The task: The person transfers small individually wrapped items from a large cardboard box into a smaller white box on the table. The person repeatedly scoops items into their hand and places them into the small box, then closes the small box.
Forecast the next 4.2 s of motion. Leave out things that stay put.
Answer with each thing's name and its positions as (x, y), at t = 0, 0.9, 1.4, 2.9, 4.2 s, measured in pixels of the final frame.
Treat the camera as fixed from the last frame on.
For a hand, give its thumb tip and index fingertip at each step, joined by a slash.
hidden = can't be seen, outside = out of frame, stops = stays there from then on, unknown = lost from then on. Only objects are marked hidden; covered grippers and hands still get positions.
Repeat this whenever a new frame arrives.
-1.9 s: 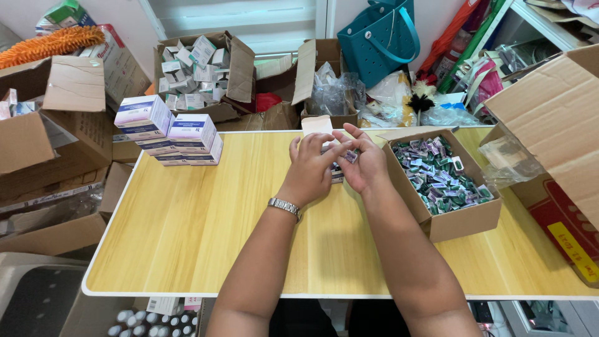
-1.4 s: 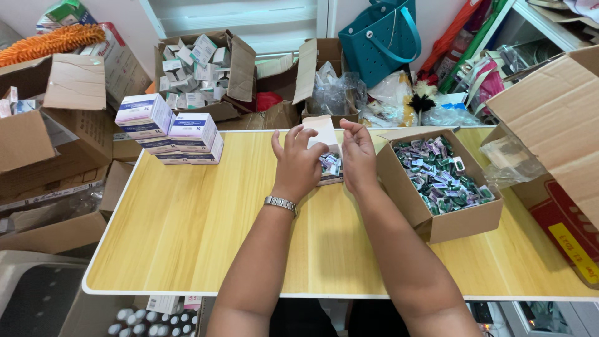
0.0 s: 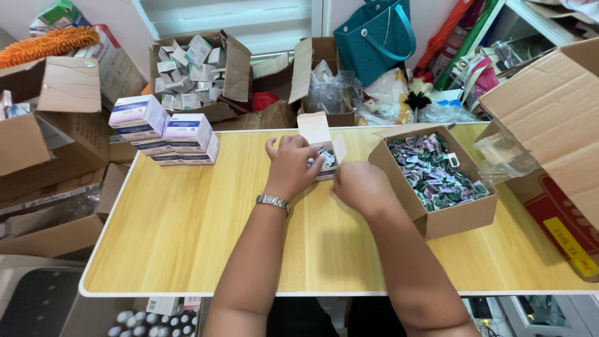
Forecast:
left hand: (323, 161)/(318, 159) (317, 170)/(318, 175) (318, 180)/(315, 181) (306, 189)/(304, 188) (248, 151)/(245, 157)
right hand: (335, 186)/(342, 184) (340, 196)/(343, 191) (339, 196)/(337, 194) (329, 171)/(328, 170) (429, 133)/(434, 136)

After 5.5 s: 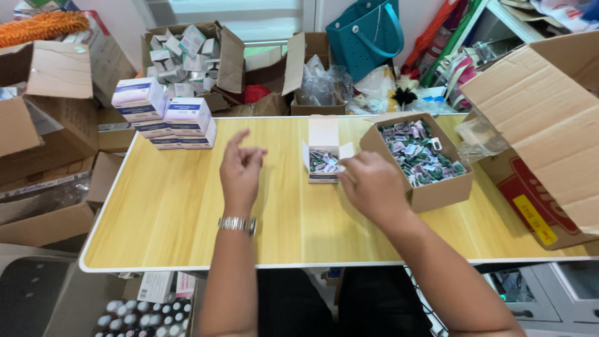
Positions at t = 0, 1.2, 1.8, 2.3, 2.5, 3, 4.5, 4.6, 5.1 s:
single green wrapped packet: hidden (353, 128) (334, 144) hidden hidden hidden hidden hidden hidden
handful of green and purple wrapped packets: hidden hidden hidden hidden hidden hidden (432, 127) (434, 120) (304, 159)
left hand: (260, 153)/(253, 136) (303, 146)/(296, 142) (320, 157)/(313, 136) (330, 175)/(300, 126) (330, 180)/(303, 128) (331, 180)/(307, 130) (311, 149)/(293, 129) (313, 149)/(297, 130) (282, 143)/(309, 128)
right hand: (343, 175)/(344, 167) (359, 126)/(360, 127) (336, 141)/(333, 138) (329, 137)/(334, 135) (322, 141)/(331, 140) (330, 140)/(327, 135) (419, 135)/(418, 132) (416, 126)/(414, 124) (303, 154)/(297, 149)

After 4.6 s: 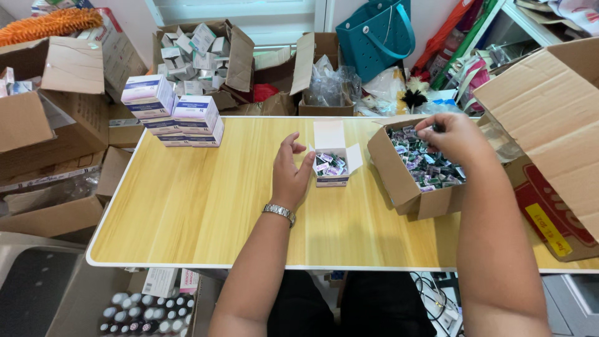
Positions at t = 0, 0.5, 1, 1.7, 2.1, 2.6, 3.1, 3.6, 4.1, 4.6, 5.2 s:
handful of green and purple wrapped packets: (437, 127) (304, 165) (281, 164) (276, 161) (278, 159) (278, 161) (277, 161) (281, 164) (298, 171) (294, 169) (300, 174)
single green wrapped packet: hidden hidden (317, 204) (317, 204) (319, 199) (320, 192) (319, 195) hidden hidden hidden hidden
left hand: (313, 154)/(297, 135) (282, 148)/(310, 133) (266, 148)/(278, 138) (255, 146)/(275, 135) (256, 144)/(275, 129) (259, 145)/(271, 136) (267, 149)/(274, 145) (274, 140)/(278, 146) (296, 148)/(307, 158) (286, 143)/(312, 141) (292, 143)/(318, 155)
right hand: (419, 133)/(417, 131) (303, 160)/(297, 154) (327, 135)/(320, 131) (332, 145)/(325, 140) (317, 214)/(317, 206) (326, 208)/(324, 207) (323, 205)/(323, 193) (315, 203)/(317, 201) (304, 165)/(306, 149) (325, 152)/(329, 143) (317, 154)/(320, 153)

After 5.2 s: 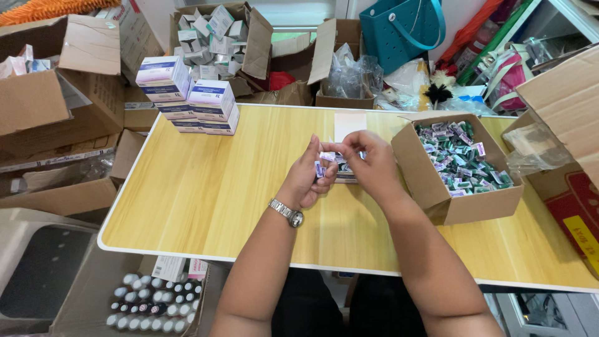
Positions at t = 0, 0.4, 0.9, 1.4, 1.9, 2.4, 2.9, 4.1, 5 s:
left hand: (313, 135)/(339, 149) (318, 137)/(345, 157) (313, 134)/(338, 155) (303, 131)/(337, 152) (314, 138)/(335, 153) (315, 141)/(325, 143) (280, 138)/(316, 138) (312, 150)/(316, 139) (352, 153)/(355, 148)
right hand: (339, 148)/(343, 147) (336, 159)/(335, 151) (324, 175)/(325, 151) (350, 151)/(357, 143) (338, 160)/(340, 156) (351, 149)/(361, 151) (322, 178)/(325, 156) (349, 144)/(351, 139) (439, 166)/(434, 144)

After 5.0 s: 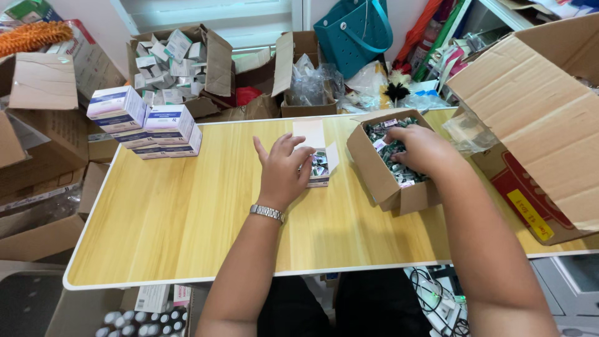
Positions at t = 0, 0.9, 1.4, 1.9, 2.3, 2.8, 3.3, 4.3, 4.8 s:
handful of green and purple wrapped packets: hidden (276, 157) (267, 161) (267, 161) (268, 159) (274, 163) (271, 161) (268, 158) (259, 146)
left hand: (309, 161)/(312, 156) (263, 143)/(288, 135) (255, 145)/(276, 135) (254, 146)/(275, 135) (257, 144)/(275, 131) (265, 143)/(286, 129) (261, 143)/(283, 129) (258, 144)/(278, 129) (247, 143)/(269, 134)
right hand: (393, 163)/(387, 143) (282, 158)/(275, 147) (308, 140)/(306, 130) (317, 145)/(311, 141) (315, 144)/(307, 142) (295, 152)/(296, 144) (287, 165)/(286, 145) (301, 154)/(309, 141) (303, 157)/(307, 148)

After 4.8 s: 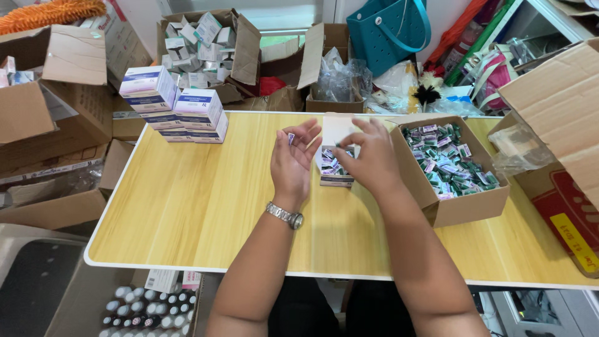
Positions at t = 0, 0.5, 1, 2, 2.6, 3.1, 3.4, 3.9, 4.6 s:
small white and purple box: (337, 160) (337, 160) (341, 160) (334, 149) (335, 158) (332, 163) (334, 163) (332, 163) (233, 167)
left hand: (280, 133)/(302, 126) (335, 151)/(340, 134) (338, 186)/(310, 118) (335, 176)/(317, 145) (333, 185)/(326, 157) (326, 178)/(315, 147) (326, 178)/(316, 147) (325, 177)/(323, 147) (227, 182)/(226, 167)
right hand: (335, 153)/(340, 145) (436, 163)/(435, 150) (452, 147)/(446, 142) (373, 138)/(378, 122) (358, 145)/(358, 131) (348, 164)/(336, 154) (335, 167)/(333, 157) (331, 166)/(332, 162) (295, 197)/(286, 161)

